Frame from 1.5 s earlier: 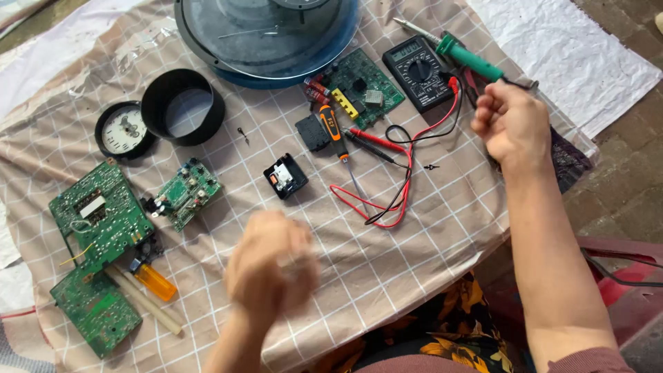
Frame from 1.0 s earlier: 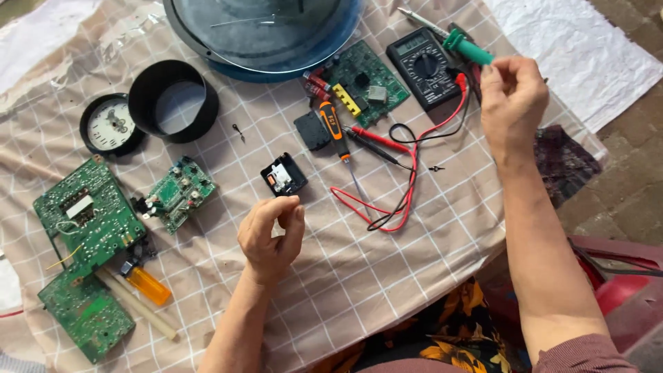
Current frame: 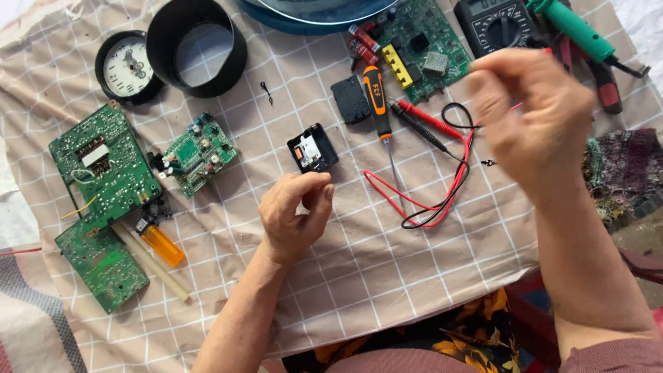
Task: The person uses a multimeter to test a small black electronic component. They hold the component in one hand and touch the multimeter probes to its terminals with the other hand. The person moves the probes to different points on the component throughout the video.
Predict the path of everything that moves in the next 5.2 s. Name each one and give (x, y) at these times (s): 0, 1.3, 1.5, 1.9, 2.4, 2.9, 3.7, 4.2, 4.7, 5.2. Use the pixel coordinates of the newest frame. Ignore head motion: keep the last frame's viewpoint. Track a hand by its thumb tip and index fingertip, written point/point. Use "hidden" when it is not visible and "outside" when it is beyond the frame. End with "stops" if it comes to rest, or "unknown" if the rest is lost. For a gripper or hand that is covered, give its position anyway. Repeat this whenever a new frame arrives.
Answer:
black multimeter probe: (421, 130) (407, 124) (416, 112) (343, 177) (339, 202) (242, 175) (259, 173) (260, 174) (264, 176) (268, 180)
red multimeter probe: (429, 120) (429, 120) (429, 120) (429, 120) (429, 120) (416, 115) (385, 121) (336, 114) (395, 99) (365, 115)
orange and black screwdriver: (379, 110) (379, 110) (379, 110) (379, 110) (379, 110) (379, 110) (379, 110) (332, 180) (316, 113) (316, 113)
left hand: (328, 187)/(326, 181) (317, 180)/(317, 174) (299, 172)/(298, 165) (346, 196)/(352, 187) (325, 189)/(335, 182) (251, 167)/(239, 149) (268, 164)/(270, 153) (272, 162)/(273, 151) (279, 165)/(282, 156) (284, 166)/(288, 158)
right hand: (478, 73)/(477, 68) (410, 140)/(428, 136) (422, 129)/(430, 120) (365, 185)/(364, 180) (370, 173)/(361, 178) (423, 130)/(425, 115) (387, 141)/(379, 113) (325, 122)/(321, 96) (382, 88)/(379, 98) (368, 100)/(354, 109)

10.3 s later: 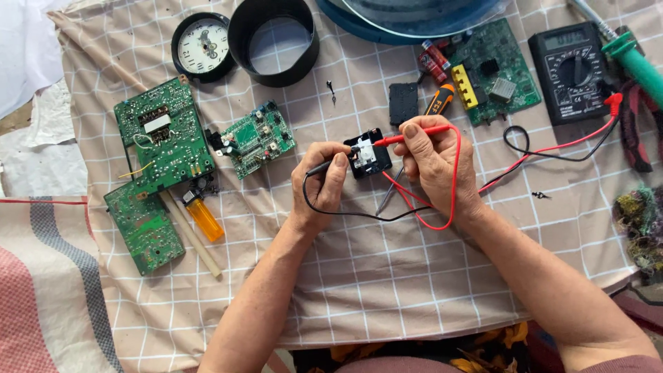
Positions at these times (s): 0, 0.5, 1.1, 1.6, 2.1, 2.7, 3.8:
red multimeter probe: (410, 135) (415, 139) (413, 139) (408, 146) (405, 146) (404, 149) (404, 151)
left hand: (341, 156)/(347, 152) (336, 159)/(345, 156) (340, 158)/(349, 159) (336, 158)/(345, 163) (336, 157)/(347, 161) (335, 158)/(345, 163) (349, 165)/(356, 168)
right hand: (409, 125)/(403, 131) (416, 122)/(408, 134) (412, 124)/(406, 137) (403, 135)/(399, 144) (398, 135)/(396, 142) (397, 140)/(397, 146) (395, 140)/(395, 149)

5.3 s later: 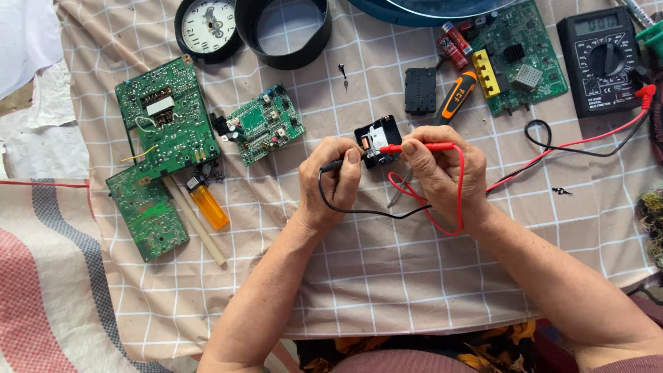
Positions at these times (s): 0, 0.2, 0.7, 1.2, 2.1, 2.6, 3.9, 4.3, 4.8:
left hand: (352, 151)/(360, 155) (354, 151)/(362, 155) (354, 150)/(363, 154) (354, 152)/(361, 155) (359, 155)/(367, 155) (365, 158)/(371, 159) (352, 153)/(360, 154) stops

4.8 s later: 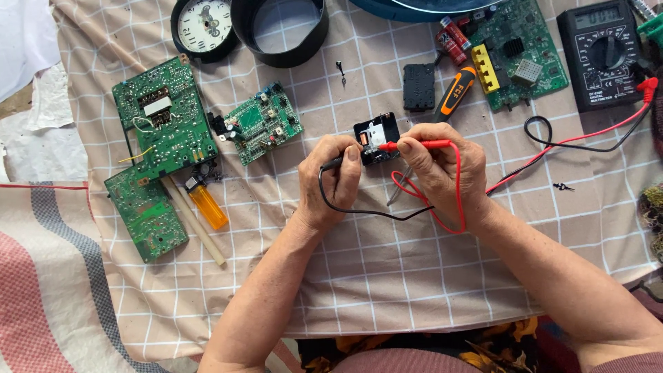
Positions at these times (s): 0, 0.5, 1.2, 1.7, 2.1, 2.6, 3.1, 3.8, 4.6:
right hand: (403, 142)/(406, 141) (401, 143)/(405, 143) (417, 131)/(419, 134) (412, 132)/(414, 135) (414, 130)/(416, 133) (409, 138)/(411, 143) (406, 137)/(408, 142) stops

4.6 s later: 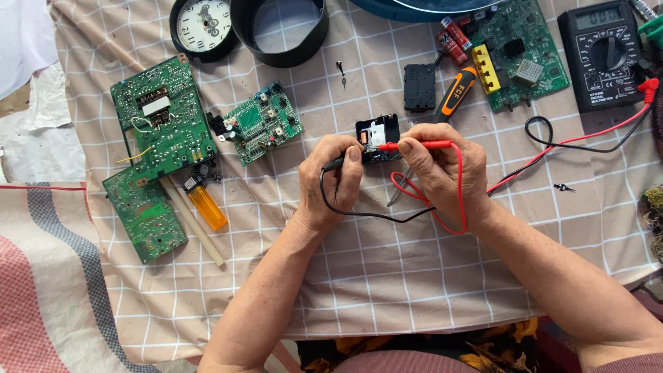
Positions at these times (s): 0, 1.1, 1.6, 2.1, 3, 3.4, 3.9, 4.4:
black multimeter probe: (336, 163) (329, 168) (332, 162) (331, 161) (338, 167) (332, 169) (330, 168) (322, 167)
red multimeter probe: (414, 145) (417, 146) (412, 146) (411, 145) (414, 145) (425, 142) (426, 140) (607, 39)
left hand: (352, 149)/(360, 150) (345, 151)/(356, 152) (347, 147)/(355, 150) (348, 146)/(356, 149) (357, 154)/(365, 154) (353, 154)/(362, 153) (351, 151)/(362, 149) (338, 155)/(347, 149)
right hand: (404, 141)/(406, 140) (407, 142)/(409, 142) (402, 143)/(405, 142) (401, 142)/(402, 141) (403, 137)/(406, 141) (416, 133)/(417, 139) (415, 132)/(417, 136) (637, 10)/(625, 36)

